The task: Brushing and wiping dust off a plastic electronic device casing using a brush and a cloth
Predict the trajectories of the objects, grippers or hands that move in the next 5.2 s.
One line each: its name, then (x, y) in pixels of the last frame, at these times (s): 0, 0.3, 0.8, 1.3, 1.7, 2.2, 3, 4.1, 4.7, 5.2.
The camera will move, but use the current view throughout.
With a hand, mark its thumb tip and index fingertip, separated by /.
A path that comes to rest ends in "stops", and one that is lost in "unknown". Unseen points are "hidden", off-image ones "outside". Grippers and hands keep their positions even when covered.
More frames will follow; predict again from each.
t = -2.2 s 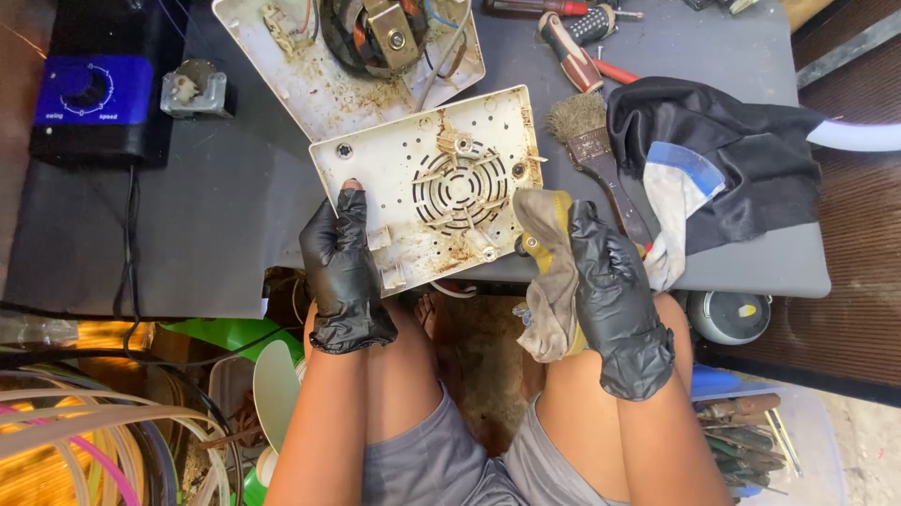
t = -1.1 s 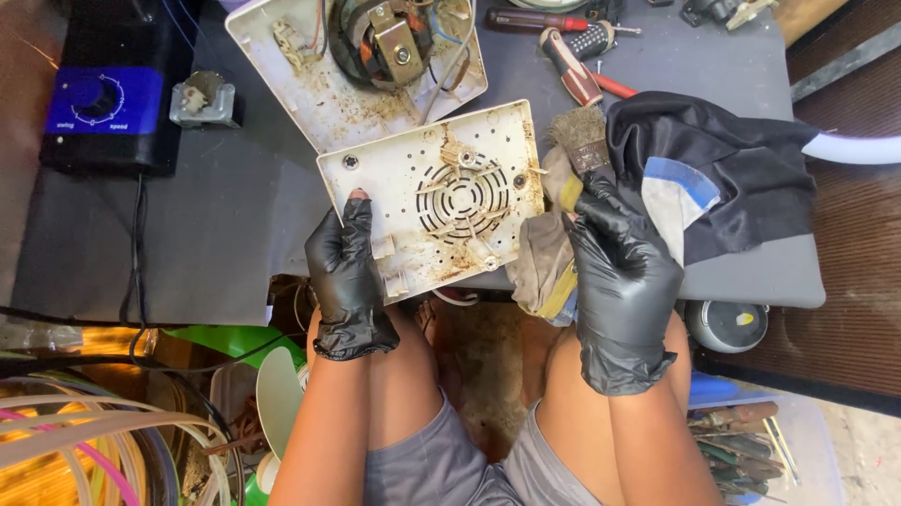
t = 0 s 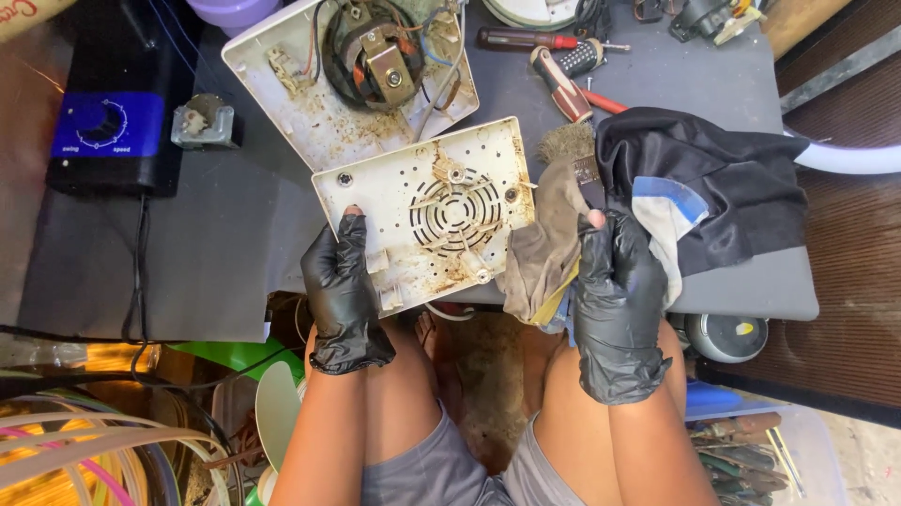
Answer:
white vented plastic cover: (427, 215) (435, 208) (442, 210) (444, 213) (442, 208) (435, 201) (428, 198) (429, 193) (420, 183) (418, 183)
blue, yellow and gray rag: (546, 250) (541, 237) (574, 242) (573, 267) (570, 267) (531, 274) (526, 287) (551, 244) (555, 274) (555, 274)
paintbrush with red-tipped handle: (583, 169) (583, 169) (583, 169) (583, 169) (583, 169) (583, 169) (583, 169) (583, 169) (579, 182) (627, 133)
left hand: (367, 200)/(364, 192) (371, 185)/(381, 181) (379, 180)/(389, 180) (373, 186)/(373, 184) (353, 196)/(379, 197) (378, 187)/(379, 177) (371, 175)/(371, 169) (355, 185)/(366, 175) (354, 176)/(348, 176) (354, 179)/(347, 176)
right hand: (588, 205)/(584, 212) (505, 240)/(547, 205) (606, 241)/(620, 198) (574, 243)/(597, 201) (570, 258)/(593, 208) (527, 268)/(532, 229) (540, 275)/(531, 224) (590, 196)/(562, 188) (578, 216)/(602, 202) (629, 181)/(662, 154)

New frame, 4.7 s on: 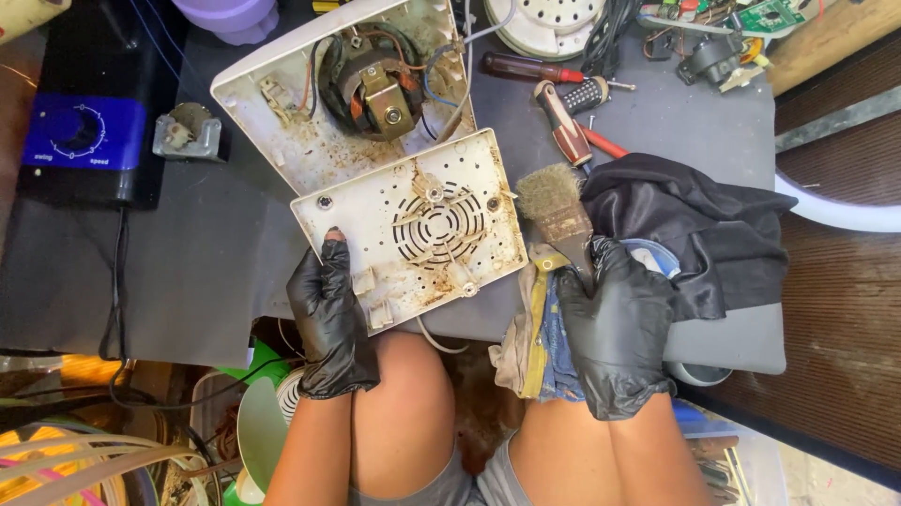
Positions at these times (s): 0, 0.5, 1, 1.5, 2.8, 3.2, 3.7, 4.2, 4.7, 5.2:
white vented plastic cover: (411, 231) (408, 229) (409, 230) (417, 235) (445, 196) (446, 195) (448, 202) stops
paintbrush with red-tipped handle: (569, 233) (620, 202) (477, 255) (489, 277) (546, 244) (545, 248) (563, 267) (574, 274) (539, 284) (538, 268)
left hand: (344, 226)/(337, 217) (344, 227)/(336, 216) (332, 243)/(343, 224) (338, 238)/(348, 217) (368, 193)/(384, 197) (390, 172)/(385, 167) (395, 169)/(392, 168) (392, 172)/(391, 170) (389, 180)/(387, 174) (388, 185)/(388, 178)
right hand: (565, 268)/(590, 256) (618, 249)/(652, 229) (534, 317)/(515, 283) (576, 336)/(549, 308) (549, 267)/(605, 206) (530, 260)/(591, 216) (548, 204)/(608, 169) (566, 236)/(618, 210) (560, 250)/(606, 231) (573, 256)/(609, 242)

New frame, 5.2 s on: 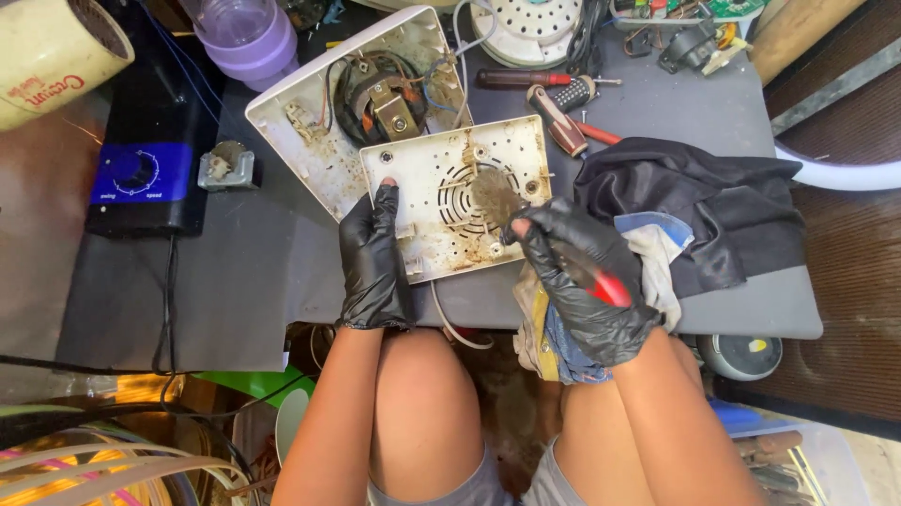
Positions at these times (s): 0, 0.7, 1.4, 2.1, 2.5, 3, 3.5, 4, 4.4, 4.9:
blue, yellow and gray rag: (552, 323) (552, 323) (552, 323) (552, 323) (552, 323) (568, 299) (571, 261) (605, 214) stops
paintbrush with red-tipped handle: (546, 240) (544, 253) (519, 250) (487, 275) (527, 281) (579, 299) (567, 174) (537, 246) (489, 268) (529, 239)
left hand: (401, 179)/(401, 178) (403, 181)/(403, 180) (392, 182)/(392, 177) (374, 181)/(382, 179) (381, 185)/(396, 185) (391, 199)/(390, 182) (382, 172)/(382, 172) (387, 169)/(388, 172) (388, 170)/(390, 174) (387, 179)/(388, 178)
right hand: (580, 229)/(610, 205) (570, 257)/(584, 243) (502, 246)/(502, 229) (455, 282)/(493, 270) (544, 275)/(504, 276) (545, 283)/(566, 275) (571, 180)/(579, 168) (508, 218)/(527, 212) (471, 258)/(481, 245) (503, 221)/(522, 224)

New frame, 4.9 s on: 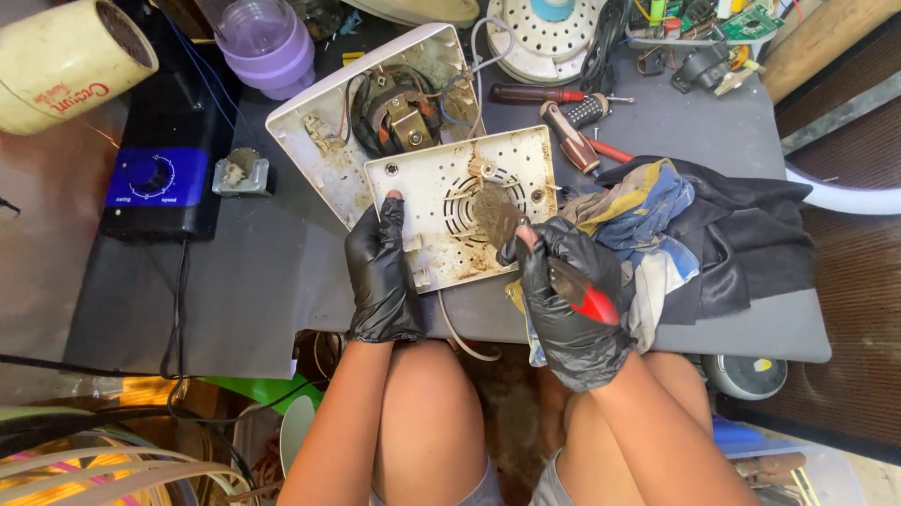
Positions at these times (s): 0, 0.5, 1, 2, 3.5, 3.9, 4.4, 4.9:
white vented plastic cover: (463, 208) (458, 202) (461, 205) (466, 195) (445, 203) (450, 203) stops
paintbrush with red-tipped handle: (541, 256) (489, 292) (491, 283) (468, 296) (570, 255) (560, 269) (567, 271) (586, 262)
left hand: (401, 192)/(401, 190) (394, 192)/(395, 190) (397, 198)/(398, 191) (400, 197)/(398, 191) (381, 194)/(381, 193) (388, 189)/(387, 190) stops
right hand: (515, 238)/(533, 241) (477, 283)/(494, 274) (476, 276)/(487, 258) (447, 299)/(461, 304) (542, 223)/(543, 228) (569, 213)/(555, 217) (571, 221)/(560, 223) (570, 221)/(561, 222)

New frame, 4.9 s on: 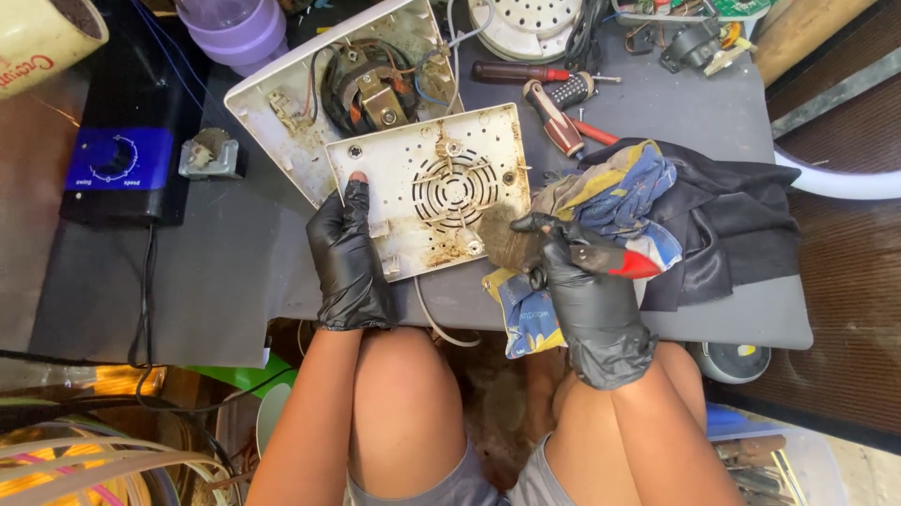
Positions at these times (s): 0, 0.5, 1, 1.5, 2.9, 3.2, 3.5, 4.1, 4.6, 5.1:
paintbrush with red-tipped handle: (563, 247) (562, 253) (552, 258) (561, 254) (507, 255) (561, 248) (542, 257) (516, 249) (503, 253) (542, 265)
right hand: (547, 205)/(538, 205) (534, 211)/(529, 209) (526, 221)/(523, 216) (520, 225)/(518, 216) (508, 217)/(505, 221) (536, 214)/(523, 222) (525, 251)/(527, 235) (507, 241)/(514, 228) (515, 263)/(522, 237) (519, 246)/(521, 219)

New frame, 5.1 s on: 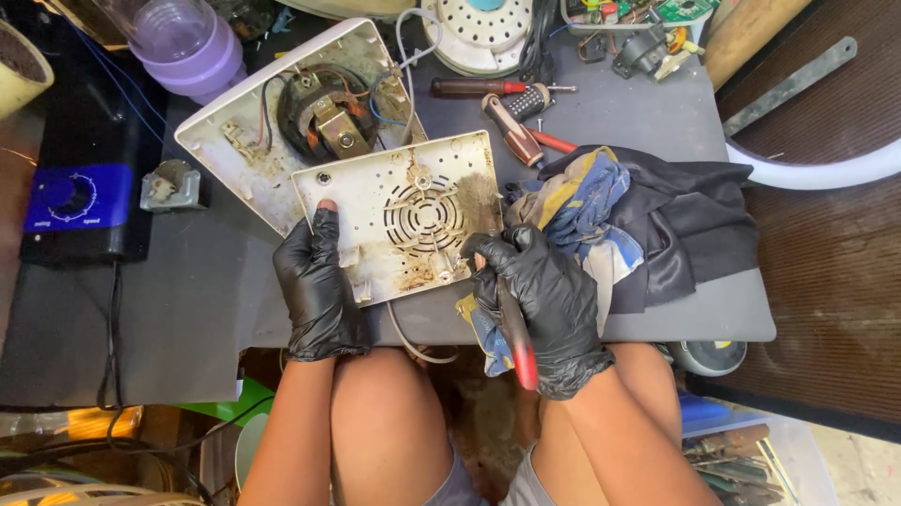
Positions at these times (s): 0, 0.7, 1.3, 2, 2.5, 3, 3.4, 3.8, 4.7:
paintbrush with red-tipped handle: (501, 281) (521, 263) (533, 261) (533, 269) (510, 265) (516, 258) (560, 268) (546, 298) (485, 266)
right hand: (477, 264)/(480, 236) (505, 219)/(498, 219) (510, 236)/(517, 245) (503, 256)/(506, 245) (478, 246)/(486, 233) (495, 243)/(497, 236) (513, 246)/(510, 245) (512, 271)/(508, 270) (466, 258)/(472, 236)

